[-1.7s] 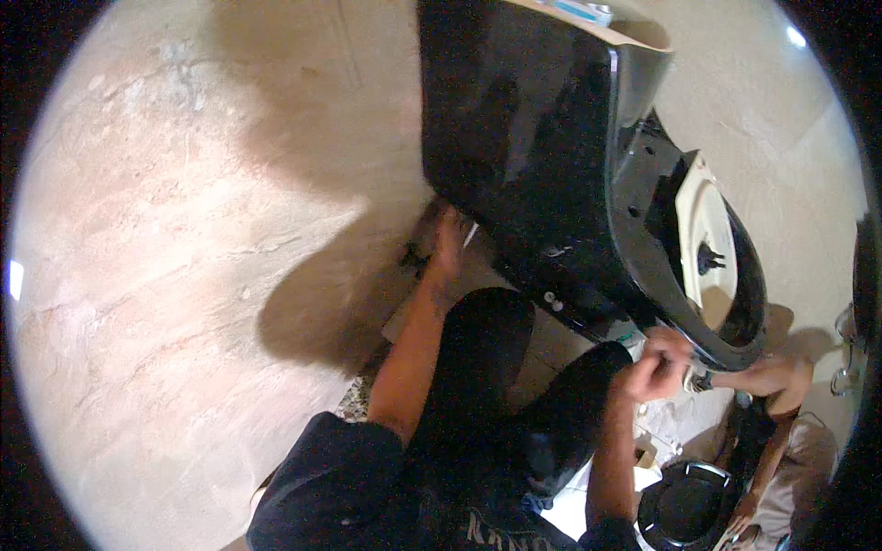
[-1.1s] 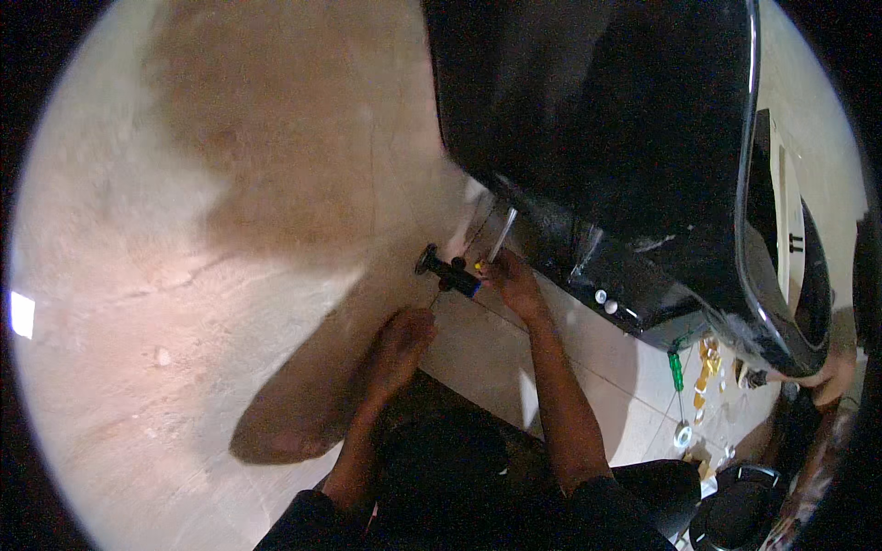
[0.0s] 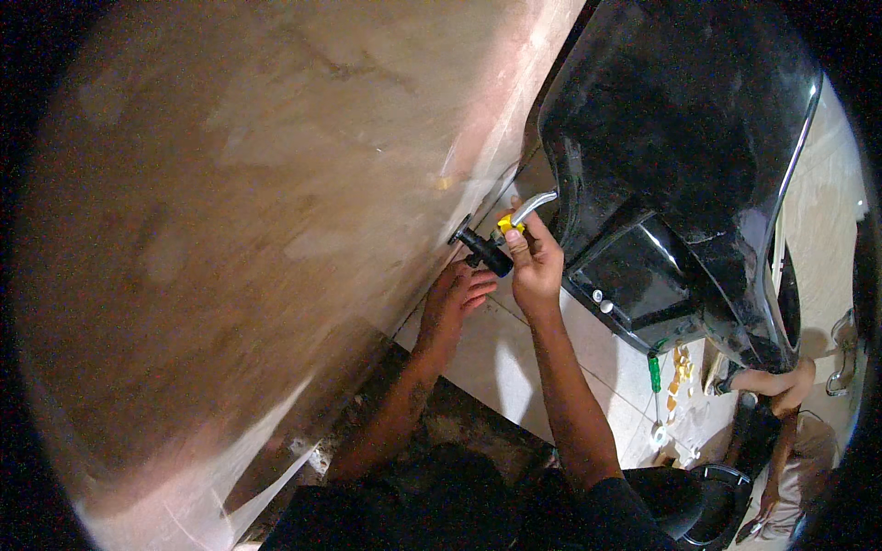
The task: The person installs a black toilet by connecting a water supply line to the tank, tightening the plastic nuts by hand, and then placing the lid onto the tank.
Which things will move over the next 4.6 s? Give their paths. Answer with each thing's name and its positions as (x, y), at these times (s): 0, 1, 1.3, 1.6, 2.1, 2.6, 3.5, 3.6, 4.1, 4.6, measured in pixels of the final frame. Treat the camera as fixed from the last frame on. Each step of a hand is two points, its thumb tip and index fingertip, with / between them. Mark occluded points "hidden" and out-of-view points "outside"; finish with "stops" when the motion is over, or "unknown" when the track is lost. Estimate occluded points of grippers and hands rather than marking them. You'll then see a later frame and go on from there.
yellow plastic nut tightener: (509, 225) (506, 223) (503, 225) (501, 228) (503, 226) (546, 210) (543, 198) stops
right hand: (508, 231)/(513, 206) (508, 230)/(508, 219) (514, 228)/(505, 209) (507, 234)/(505, 214) (504, 234)/(503, 217) (560, 203)/(543, 198) (499, 236)/(500, 219) (503, 235)/(500, 220) (497, 237)/(495, 223) (497, 229)/(495, 216)

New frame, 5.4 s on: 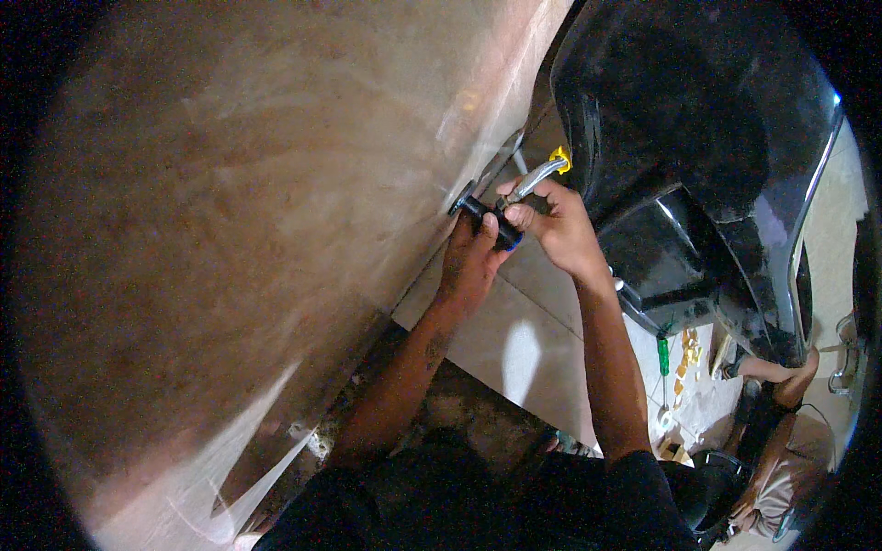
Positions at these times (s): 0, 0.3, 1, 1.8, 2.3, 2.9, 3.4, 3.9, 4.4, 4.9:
left hand: (486, 213)/(494, 189) (487, 215)/(498, 194) (491, 212)/(505, 199) (484, 194)/(506, 194) (492, 192)/(509, 183) (499, 191)/(517, 184) (491, 193)/(511, 192) (494, 194)/(509, 189) stops

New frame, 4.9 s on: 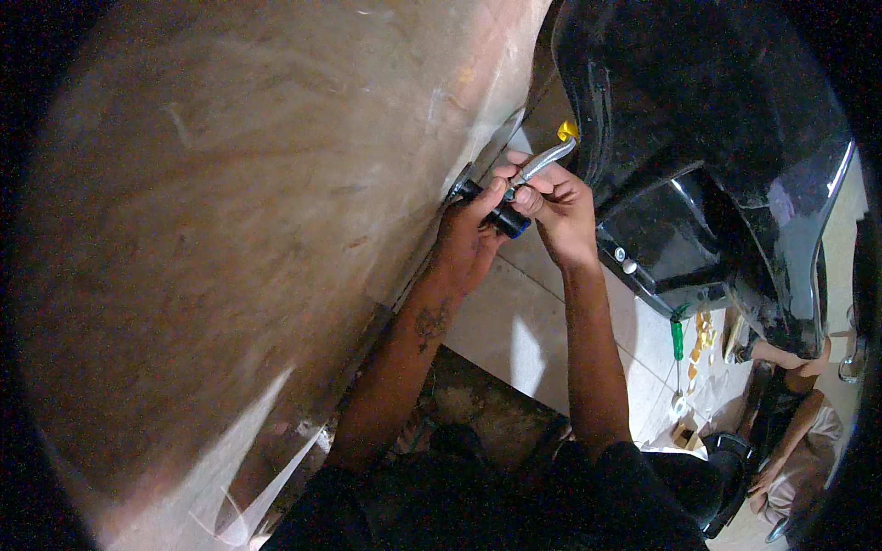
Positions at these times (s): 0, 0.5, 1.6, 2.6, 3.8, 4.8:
left hand: (495, 180)/(508, 168) (495, 179)/(512, 169) (488, 179)/(510, 172) (491, 178)/(514, 171) (465, 178)/(494, 171) (460, 177)/(496, 171)

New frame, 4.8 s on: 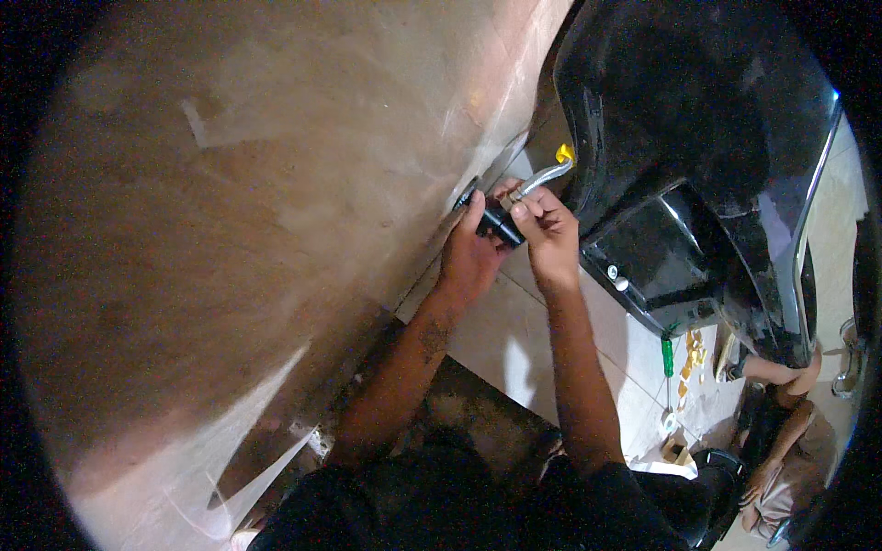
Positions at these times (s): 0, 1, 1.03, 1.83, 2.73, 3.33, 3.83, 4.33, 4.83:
silver braided supply hose: (542, 176) (568, 166) (555, 160) (521, 173) (545, 171) stops
yellow plastic nut tightener: (565, 156) (565, 156) (565, 156) (552, 170) (519, 200) (508, 194) (509, 201) (508, 199) (493, 197)
left hand: (473, 189)/(504, 186) (546, 153)/(545, 141) (536, 151)/(535, 141) (537, 158)/(526, 158) (508, 196)/(492, 190) (491, 200)/(469, 197) (473, 198)/(469, 194) (479, 187)/(469, 183) (457, 166)/(458, 163)
right hand: (510, 205)/(507, 188) (499, 204)/(502, 191) (495, 201)/(499, 190) (544, 168)/(533, 159) (512, 191)/(500, 186) (488, 186)/(477, 176) (488, 181)/(476, 185) (498, 189)/(494, 191) (488, 194)/(485, 205)

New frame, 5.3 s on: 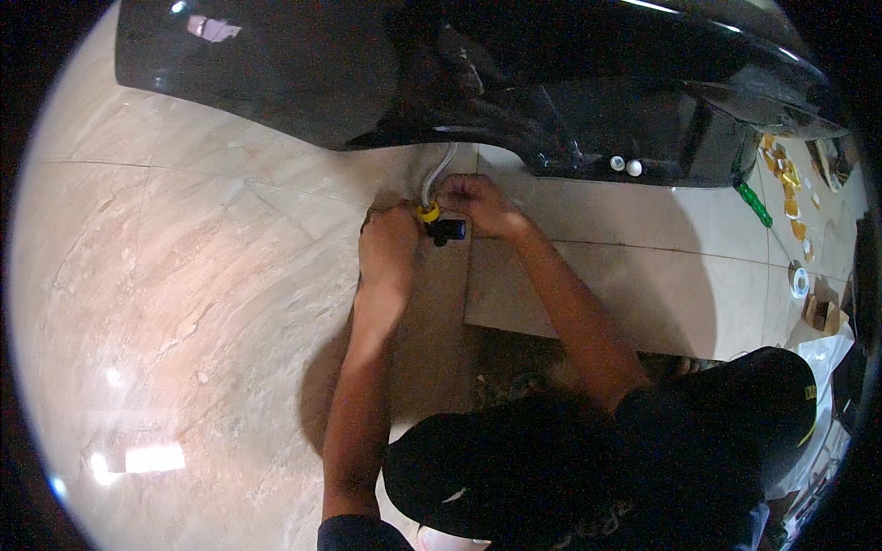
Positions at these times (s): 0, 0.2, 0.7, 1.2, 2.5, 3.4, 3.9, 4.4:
left hand: (407, 221)/(407, 216) (399, 228)/(395, 225) (424, 229)/(412, 239) (419, 227)/(407, 217) (414, 222)/(409, 219) (404, 203)/(402, 198) (409, 221)/(413, 208) (404, 221)/(407, 222)
right hand: (435, 203)/(434, 203) (430, 204)/(429, 205) (418, 207)/(413, 208) (419, 201)/(408, 200) (440, 212)/(429, 211) (443, 231)/(439, 223) (453, 202)/(456, 193) (435, 194)/(431, 194)

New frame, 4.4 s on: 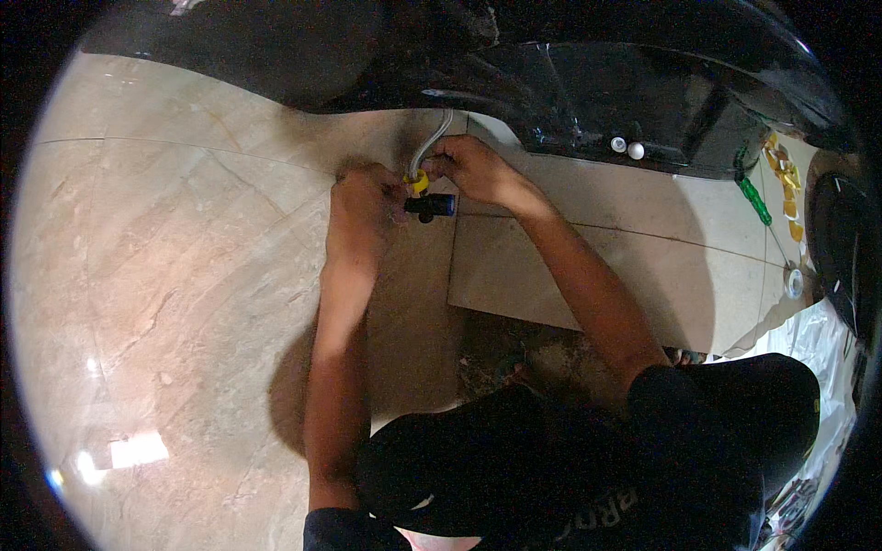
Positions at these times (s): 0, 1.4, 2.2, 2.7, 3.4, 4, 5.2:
yellow plastic nut tightener: (418, 183) (425, 195) (406, 170) (407, 147) stops
left hand: (392, 193)/(395, 194) (393, 200)/(387, 197) (426, 264)/(418, 249) (444, 231)/(436, 213) (450, 237)/(414, 221) (481, 280)/(450, 246) (460, 238)/(430, 209)
right hand: (427, 165)/(422, 164) (439, 190)/(434, 183) (426, 175)/(441, 164) (449, 214)/(455, 207) (453, 210)/(453, 200) (462, 204)/(466, 203) (437, 217)/(433, 205)

